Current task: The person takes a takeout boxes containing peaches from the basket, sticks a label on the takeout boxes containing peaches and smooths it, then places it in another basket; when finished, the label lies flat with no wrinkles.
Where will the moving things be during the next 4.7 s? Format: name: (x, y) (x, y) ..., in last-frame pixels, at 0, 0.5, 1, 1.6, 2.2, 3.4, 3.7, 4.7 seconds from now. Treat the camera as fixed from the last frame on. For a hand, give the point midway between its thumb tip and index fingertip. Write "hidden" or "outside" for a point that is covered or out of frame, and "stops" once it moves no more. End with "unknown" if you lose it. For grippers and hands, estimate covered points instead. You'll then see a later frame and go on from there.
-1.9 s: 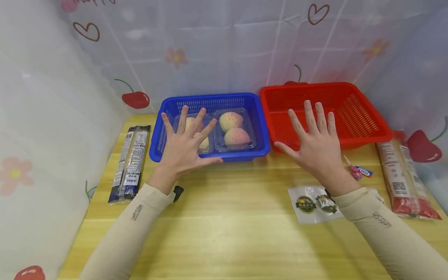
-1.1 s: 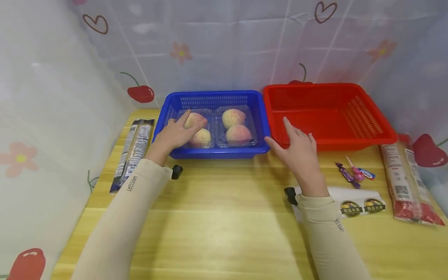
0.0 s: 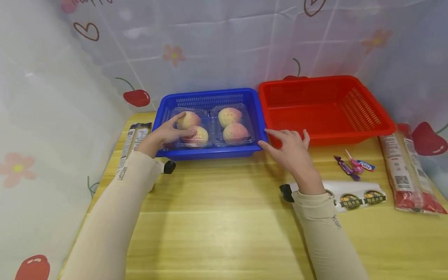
clear plastic box of two peaches: (191, 129) (187, 127) (183, 115) (216, 172) (235, 202) (252, 196) stops
left hand: (192, 121) (185, 117) (175, 107) (202, 164) (230, 189) (239, 189) (239, 193) (242, 194)
right hand: (264, 137) (270, 139) (273, 138) (289, 137) (288, 139) (287, 163) (303, 190) (306, 197)

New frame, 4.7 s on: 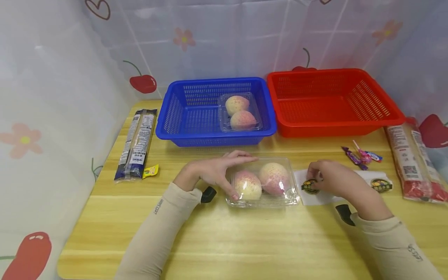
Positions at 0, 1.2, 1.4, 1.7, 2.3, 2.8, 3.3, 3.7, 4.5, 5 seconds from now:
round black and gold label: (311, 186) (269, 174) (266, 176) stops
left hand: (251, 179) (250, 178) (250, 178) (250, 178) (250, 178) (249, 178) (249, 178) (240, 163) (169, 117) (170, 121)
right hand: (314, 186) (272, 173) (268, 174) (265, 176) (265, 179) (262, 181) (270, 176) (278, 164) (278, 167) (276, 167)

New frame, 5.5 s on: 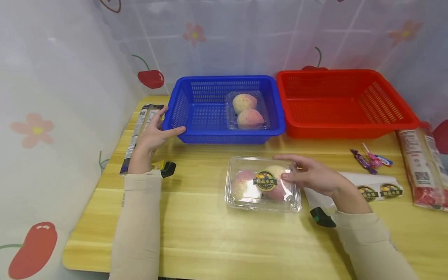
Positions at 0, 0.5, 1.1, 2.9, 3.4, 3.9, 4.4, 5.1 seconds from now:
clear plastic box of two peaches: (263, 184) (267, 184) (315, 105) (308, 105) stops
round black and gold label: (265, 181) (270, 178) (322, 93) (309, 100) stops
left hand: (177, 116) (177, 116) (176, 117) (177, 118) (177, 118) (177, 118) (177, 118) (194, 108)
right hand: (280, 168) (290, 166) (349, 91) (327, 115) (314, 113) (308, 128) stops

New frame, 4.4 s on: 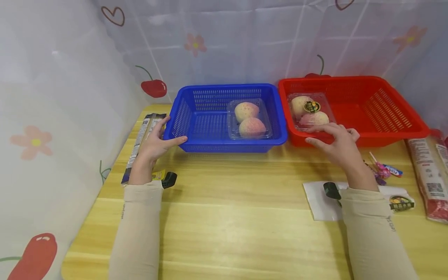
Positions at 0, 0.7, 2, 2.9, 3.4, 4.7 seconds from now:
clear plastic box of two peaches: (249, 119) (249, 119) (251, 119) (245, 112) (247, 106) (269, 198)
left hand: (178, 126) (195, 116) (248, 120) (239, 104) (226, 100) (257, 174)

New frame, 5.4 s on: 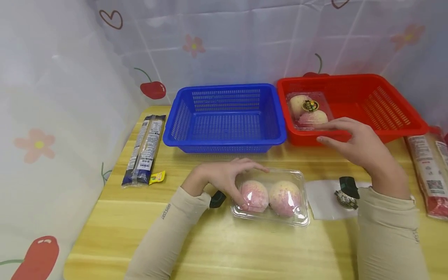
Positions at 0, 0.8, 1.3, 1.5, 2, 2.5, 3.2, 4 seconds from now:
round black and gold label: (346, 199) (346, 199) (345, 197) (346, 197) (350, 199) (331, 187) (275, 189) hidden
right hand: (319, 136) (343, 196) (343, 198) (345, 198) (350, 196) (328, 183) (274, 183) unknown

